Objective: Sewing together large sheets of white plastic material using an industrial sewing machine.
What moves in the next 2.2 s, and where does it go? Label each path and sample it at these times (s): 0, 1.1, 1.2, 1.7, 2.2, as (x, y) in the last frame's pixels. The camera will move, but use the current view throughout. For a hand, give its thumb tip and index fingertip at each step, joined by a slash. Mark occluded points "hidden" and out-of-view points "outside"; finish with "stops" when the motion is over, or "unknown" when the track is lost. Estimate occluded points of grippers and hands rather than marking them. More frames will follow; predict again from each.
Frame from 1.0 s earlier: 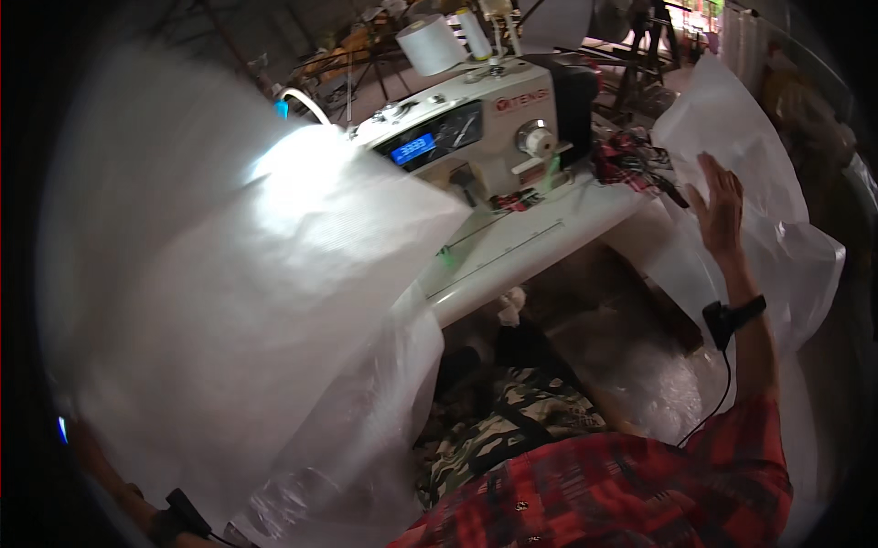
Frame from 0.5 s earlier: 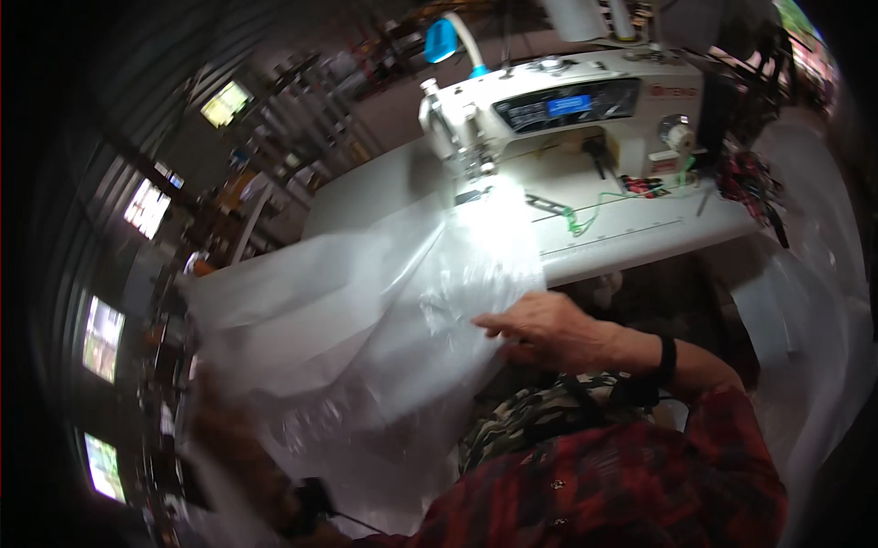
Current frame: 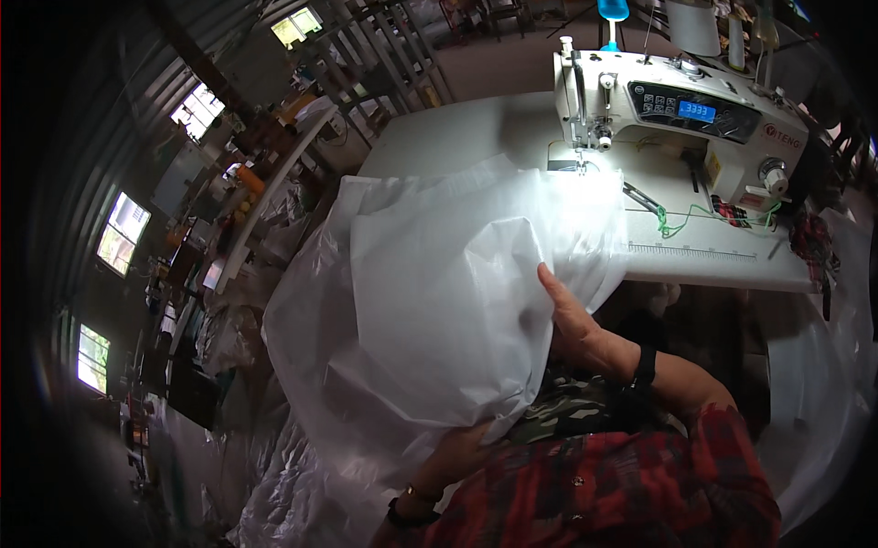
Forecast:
large white plastic sheet: (439, 308) (436, 272) (423, 269) (446, 298) (446, 296)
left hand: (510, 446)/(500, 420) (240, 276)/(213, 263) (213, 295)/(187, 279) (518, 191)/(525, 185) (563, 210)/(557, 188)
right hand: (536, 270)/(509, 280) (615, 246)/(617, 230) (588, 250)/(590, 217) (575, 284)/(583, 238) (599, 227)/(604, 228)

